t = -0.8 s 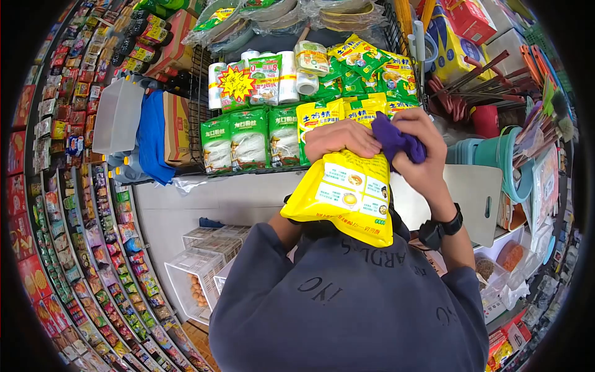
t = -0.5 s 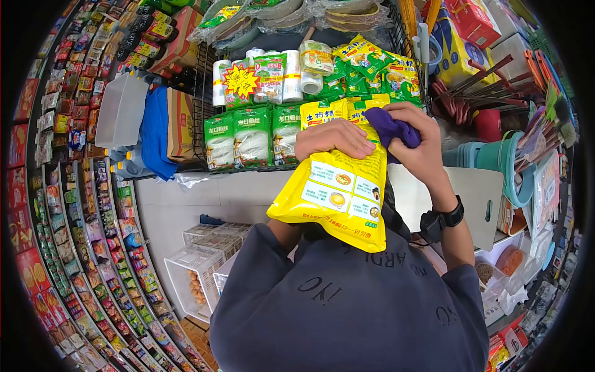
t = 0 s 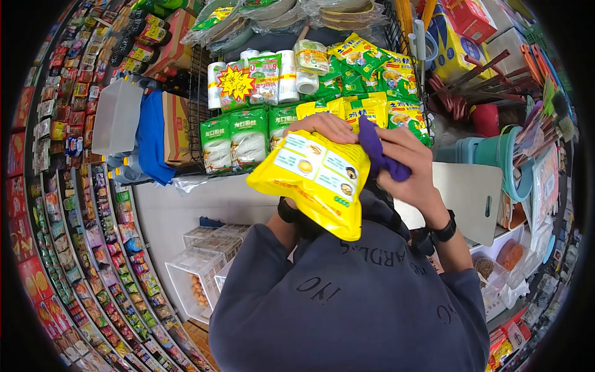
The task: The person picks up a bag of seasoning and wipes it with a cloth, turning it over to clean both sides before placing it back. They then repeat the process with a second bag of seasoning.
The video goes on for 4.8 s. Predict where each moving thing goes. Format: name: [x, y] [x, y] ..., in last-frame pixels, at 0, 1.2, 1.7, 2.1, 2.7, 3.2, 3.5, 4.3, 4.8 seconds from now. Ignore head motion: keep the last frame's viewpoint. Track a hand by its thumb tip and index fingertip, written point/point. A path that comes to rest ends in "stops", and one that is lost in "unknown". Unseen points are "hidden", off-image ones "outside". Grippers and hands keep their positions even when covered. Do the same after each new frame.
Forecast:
yellow chicken seasoning bag: [316, 175] [286, 162] [298, 154] [297, 150] [305, 149] [325, 140] [329, 140] [361, 186] [283, 123]
purple cloth: [379, 155] [363, 154] [342, 174] [336, 174] [347, 172] [366, 174] [384, 181] [376, 176] [408, 176]
left hand: [321, 159]/[343, 141] [289, 137]/[311, 133] [304, 127]/[318, 126] [311, 127]/[324, 127] [334, 129]/[332, 121] [347, 129]/[336, 117] [345, 130]/[336, 125] [361, 149]/[362, 140] [297, 116]/[293, 109]
right hand: [384, 167]/[375, 142] [372, 173]/[359, 148] [356, 203]/[338, 171] [357, 204]/[336, 176] [371, 203]/[346, 176] [394, 209]/[361, 181] [408, 219]/[378, 191] [396, 194]/[350, 155] [414, 184]/[403, 158]

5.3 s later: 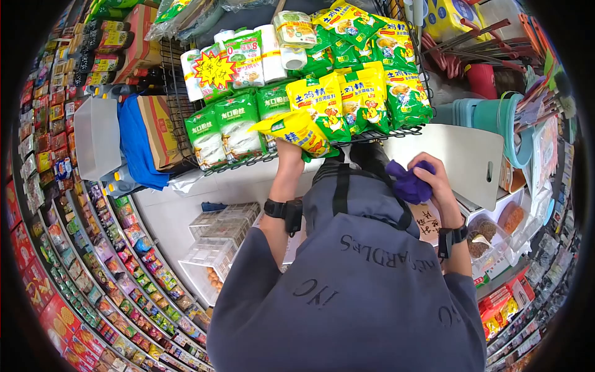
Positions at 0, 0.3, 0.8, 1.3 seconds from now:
yellow chicken seasoning bag: [297, 133] [343, 117] [359, 93] [319, 110]
purple cloth: [410, 182] [385, 158] [397, 120] [355, 131]
left hand: [293, 123]/[296, 117] [333, 133]/[337, 116] [357, 109]/[348, 96] [303, 120]/[304, 122]
right hand: [413, 171]/[411, 166] [382, 160]/[371, 145] [393, 116]/[377, 103] [342, 124]/[329, 115]

